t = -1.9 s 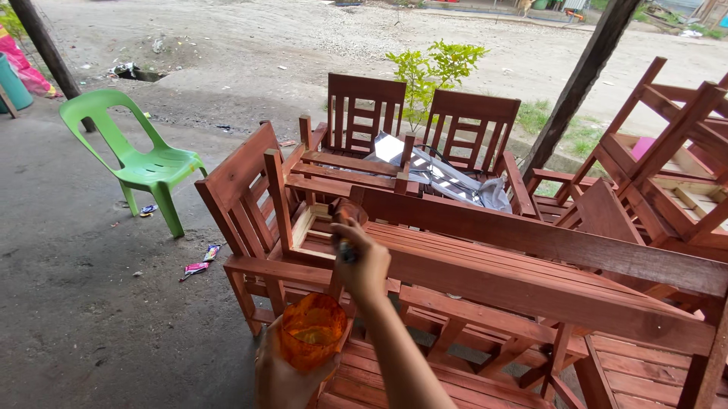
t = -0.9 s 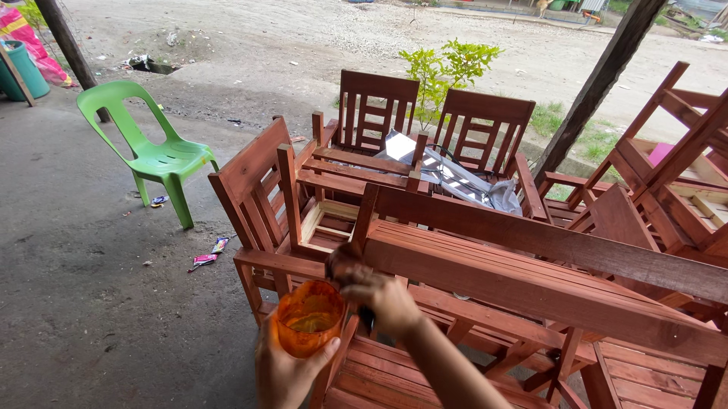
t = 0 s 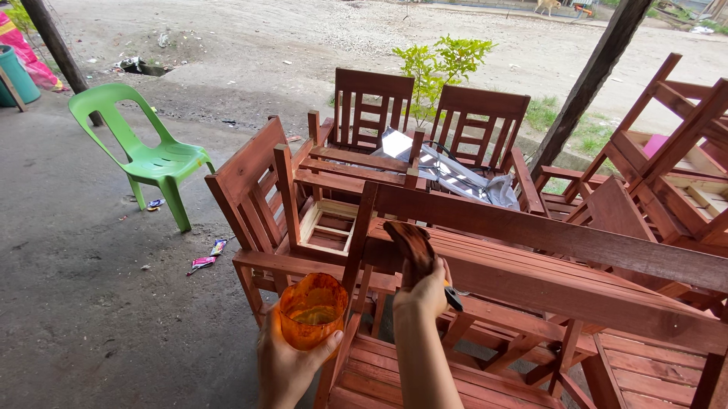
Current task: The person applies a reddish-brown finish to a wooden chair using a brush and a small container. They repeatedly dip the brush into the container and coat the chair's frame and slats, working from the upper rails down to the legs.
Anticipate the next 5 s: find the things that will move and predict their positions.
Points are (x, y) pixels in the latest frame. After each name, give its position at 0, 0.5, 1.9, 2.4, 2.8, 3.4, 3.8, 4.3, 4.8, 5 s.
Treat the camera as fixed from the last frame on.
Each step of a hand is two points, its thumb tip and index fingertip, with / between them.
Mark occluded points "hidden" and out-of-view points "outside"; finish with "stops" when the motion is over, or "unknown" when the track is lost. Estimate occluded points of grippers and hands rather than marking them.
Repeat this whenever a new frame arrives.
orange plastic cup: (313, 311) (312, 311) (361, 311) (480, 330) (613, 387) outside outside outside outside (632, 404)
paintbrush with yellow and black handle: (424, 260) (404, 248) (423, 238) (619, 327) (724, 358) outside outside (727, 349) (715, 337) (725, 342)
left hand: (337, 327)/(296, 301) (338, 329)/(295, 299) (386, 332)/(346, 295) (506, 362)/(466, 307) outside/(589, 349) outside/(617, 369) outside/(631, 380) outside/(630, 378) outside/(618, 371) outside/(600, 362)
right hand: (438, 261)/(436, 259) (414, 244)/(404, 241) (435, 232)/(433, 229) (608, 337)/(612, 313) (720, 379)/(700, 353) (727, 362)/(707, 339) outside/(722, 345) (722, 360)/(705, 341) (716, 352)/(705, 336) outside/(722, 342)

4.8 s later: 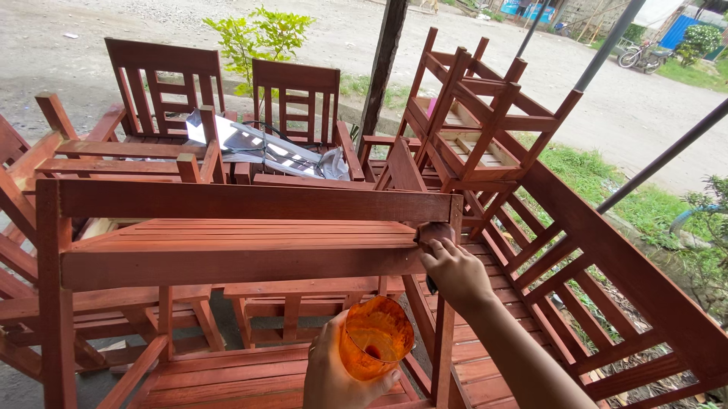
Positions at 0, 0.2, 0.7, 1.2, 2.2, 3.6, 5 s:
orange plastic cup: (375, 337) (364, 330) (338, 331) (314, 337) (256, 360) (258, 322) (301, 350)
paintbrush with yellow and black handle: (433, 253) (438, 255) (449, 260) (467, 237) (287, 380) (402, 288) (482, 289)
left hand: (396, 369)/(356, 306) (382, 365)/(344, 303) (354, 365)/(319, 304) (331, 371)/(294, 309) (280, 385)/(232, 329) (280, 348)/(243, 309) (324, 375)/(289, 330)
right hand: (435, 264)/(429, 254) (443, 266)/(437, 256) (449, 266)/(443, 254) (456, 240)/(455, 228) (274, 395)/(270, 365) (395, 284)/(406, 279) (477, 280)/(480, 276)

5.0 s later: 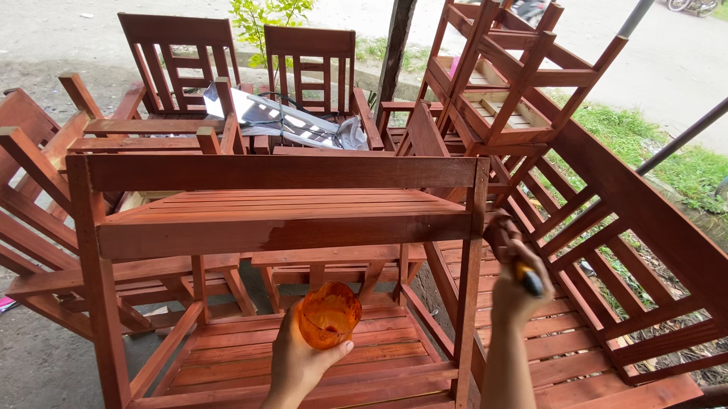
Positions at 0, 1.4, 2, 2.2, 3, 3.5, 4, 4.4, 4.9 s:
orange plastic cup: (329, 316) (328, 314) (190, 333) (172, 334) (140, 326) (128, 326) (129, 335) (118, 342) (136, 331)
paintbrush with yellow and black handle: (513, 254) (475, 257) (239, 272) (192, 285) (185, 277) (265, 251) (239, 270) (210, 270) (262, 285)
left hand: (352, 339)/(316, 297) (350, 339)/(314, 296) (223, 354)/(197, 314) (207, 352)/(163, 317) (171, 344)/(117, 313) (159, 344)/(101, 317) (163, 354)/(101, 324) (151, 357)/(86, 331) (168, 356)/(99, 314)
right hand: (508, 246)/(511, 241) (466, 255)/(472, 246) (231, 286)/(224, 268) (192, 298)/(179, 284) (180, 279)/(167, 272) (267, 257)/(254, 245) (235, 271)/(226, 265) (210, 284)/(194, 271) (250, 293)/(249, 273)

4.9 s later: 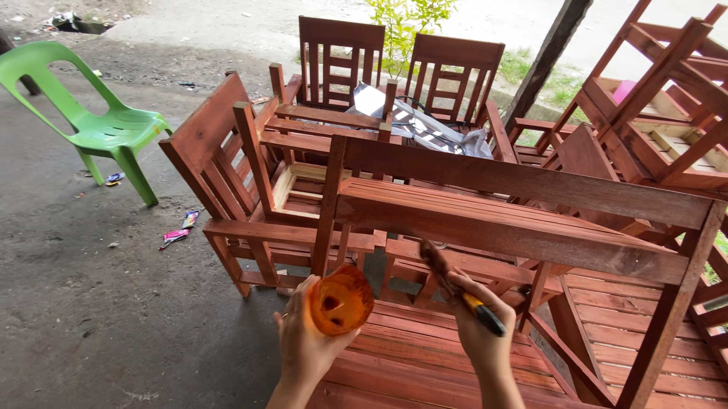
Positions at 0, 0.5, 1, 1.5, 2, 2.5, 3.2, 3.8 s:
orange plastic cup: (339, 300) (375, 308) (368, 260) (407, 273) (362, 318) (355, 316) (339, 305) (345, 305)
paintbrush with yellow and black handle: (460, 290) (396, 320) (450, 245) (543, 282) (377, 250) (390, 228) (373, 212) (399, 227)
left hand: (359, 329)/(316, 277) (382, 321)/(353, 285) (387, 286)/(349, 248) (430, 292)/(398, 257) (395, 334)/(362, 297) (378, 339)/(341, 300) (362, 327)/(322, 289) (367, 329)/(325, 284)
right hand: (446, 294)/(449, 275) (384, 329)/(372, 305) (442, 249)/(446, 236) (535, 276)/(544, 267) (374, 260)/(370, 243) (382, 225)/(386, 216) (365, 212)/(368, 203) (393, 225)/(396, 220)

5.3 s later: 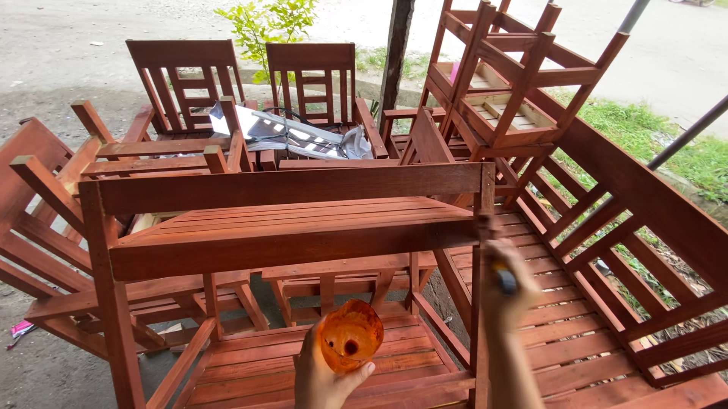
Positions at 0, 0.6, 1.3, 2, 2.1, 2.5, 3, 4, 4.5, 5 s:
orange plastic cup: (350, 336) (336, 336) (300, 314) (254, 293) (249, 292) (212, 290) (190, 276) (164, 311) (170, 305) (170, 303)
paintbrush with yellow and black handle: (495, 256) (456, 251) (320, 203) (353, 211) (325, 231) (254, 258) (220, 255) (161, 199) (162, 205) (173, 217)
left hand: (371, 363)/(333, 314) (357, 359)/(318, 313) (322, 340)/(278, 293) (278, 321)/(225, 274) (273, 316)/(219, 271) (243, 305)/(174, 267) (220, 299)/(152, 258) (188, 330)/(135, 293) (191, 324)/(144, 286) (192, 318)/(143, 285)
right hand: (486, 252)/(490, 247) (444, 251)/(448, 240) (313, 213)/(309, 202) (347, 222)/(342, 207) (321, 243)/(312, 229) (249, 280)/(230, 261) (208, 263)/(207, 250) (151, 202)/(151, 193) (160, 218)/(152, 206) (175, 229)/(164, 218)

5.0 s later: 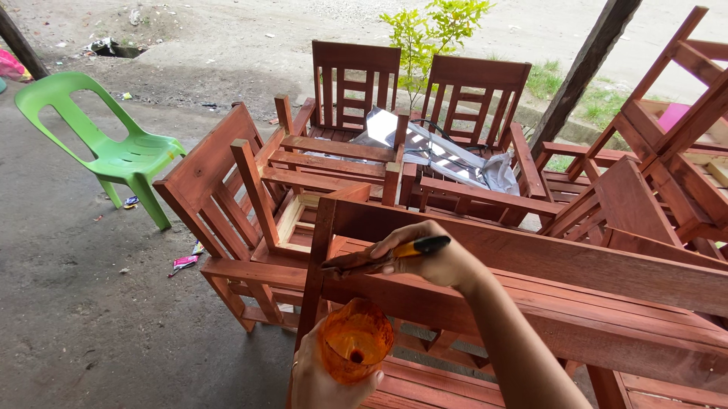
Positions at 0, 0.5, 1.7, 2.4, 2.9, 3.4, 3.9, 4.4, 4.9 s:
orange plastic cup: (356, 341) (364, 339) (394, 371) (438, 399) outside outside outside outside outside
paintbrush with yellow and black handle: (386, 256) (408, 264) (491, 263) (577, 279) outside outside outside outside outside
left hand: (376, 367)/(333, 311) (386, 371)/(343, 311) outside/(387, 342) outside/(413, 357) outside/(512, 369) outside/(546, 379) outside/(567, 403) outside outside
right hand: (385, 269)/(377, 254) (409, 279)/(397, 267) (478, 267)/(475, 255) (564, 280)/(559, 267) (712, 320)/(702, 303) outside outside outside outside

